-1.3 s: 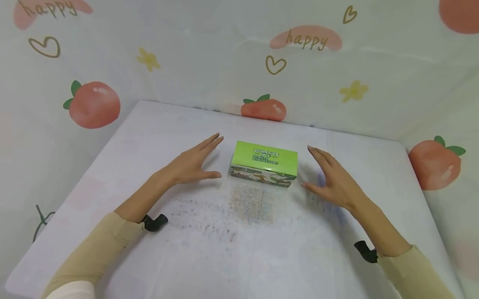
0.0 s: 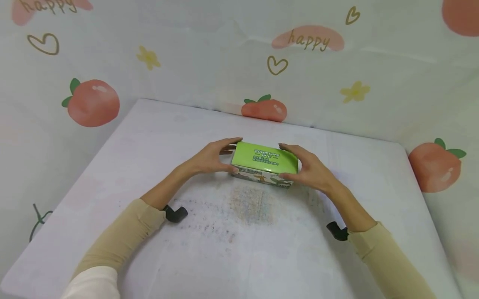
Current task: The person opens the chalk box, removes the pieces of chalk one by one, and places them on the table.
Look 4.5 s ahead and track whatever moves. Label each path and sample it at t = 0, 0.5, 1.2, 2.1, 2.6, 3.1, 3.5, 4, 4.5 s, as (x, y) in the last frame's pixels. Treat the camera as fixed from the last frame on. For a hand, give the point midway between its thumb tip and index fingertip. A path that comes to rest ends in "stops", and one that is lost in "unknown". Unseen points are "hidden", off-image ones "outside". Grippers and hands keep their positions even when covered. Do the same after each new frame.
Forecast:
right hand: (277, 161) (274, 163) (275, 163) (285, 163) (287, 158) (294, 162) (300, 162) (302, 153) (295, 152)

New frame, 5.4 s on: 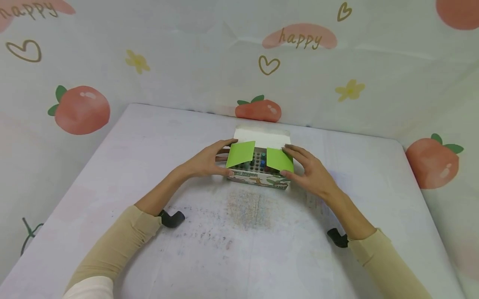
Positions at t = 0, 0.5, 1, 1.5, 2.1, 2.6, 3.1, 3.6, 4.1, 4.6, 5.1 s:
left hand: (233, 157) (238, 154) (232, 149) (224, 140) (223, 149) (229, 152) (233, 153) (238, 157) stops
right hand: (281, 161) (282, 158) (289, 154) (299, 152) (306, 160) (302, 167) (297, 166) (285, 164) (278, 163) stops

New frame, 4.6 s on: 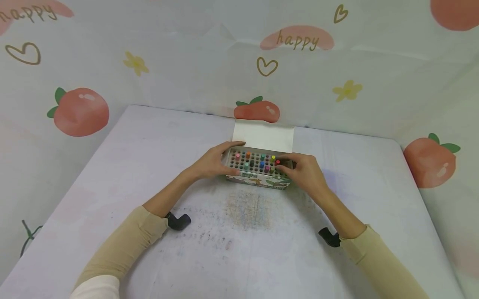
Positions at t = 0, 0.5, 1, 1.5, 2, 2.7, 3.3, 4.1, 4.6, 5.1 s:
red chalk stick: (278, 164) (278, 164) (278, 161) (278, 161) (280, 160) (270, 172) (255, 188) (240, 205) (238, 209) (237, 211)
right hand: (275, 165) (275, 164) (277, 160) (277, 156) (280, 152) (271, 162) (254, 176) (238, 192) (237, 198) (239, 200)

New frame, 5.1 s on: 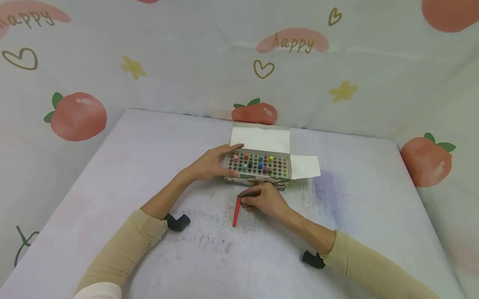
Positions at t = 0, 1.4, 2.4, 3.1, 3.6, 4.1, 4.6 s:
right hand: (238, 201) (258, 178) (274, 164) (272, 167) (268, 170) stops

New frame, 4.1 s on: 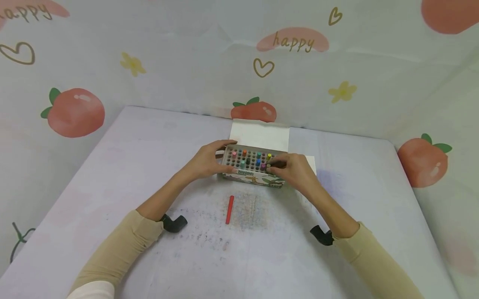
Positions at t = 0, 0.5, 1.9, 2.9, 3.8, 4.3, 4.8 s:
olive-brown chalk stick: (268, 167) (268, 166) (265, 175) (243, 206) (237, 210) stops
right hand: (266, 169) (266, 166) (264, 168) (242, 193) (237, 199) (238, 198) (250, 181)

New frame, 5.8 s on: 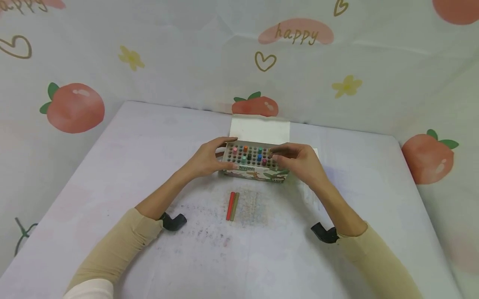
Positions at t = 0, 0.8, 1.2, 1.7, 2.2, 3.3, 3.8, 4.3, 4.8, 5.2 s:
yellow chalk stick: (271, 151) (271, 151) (271, 152) (270, 152) (270, 150) (275, 146) (275, 151) (271, 163) (266, 174) (259, 183)
right hand: (271, 155) (272, 149) (269, 153) (267, 155) (266, 151) (276, 139) (276, 142) (273, 151) (265, 162) (258, 171)

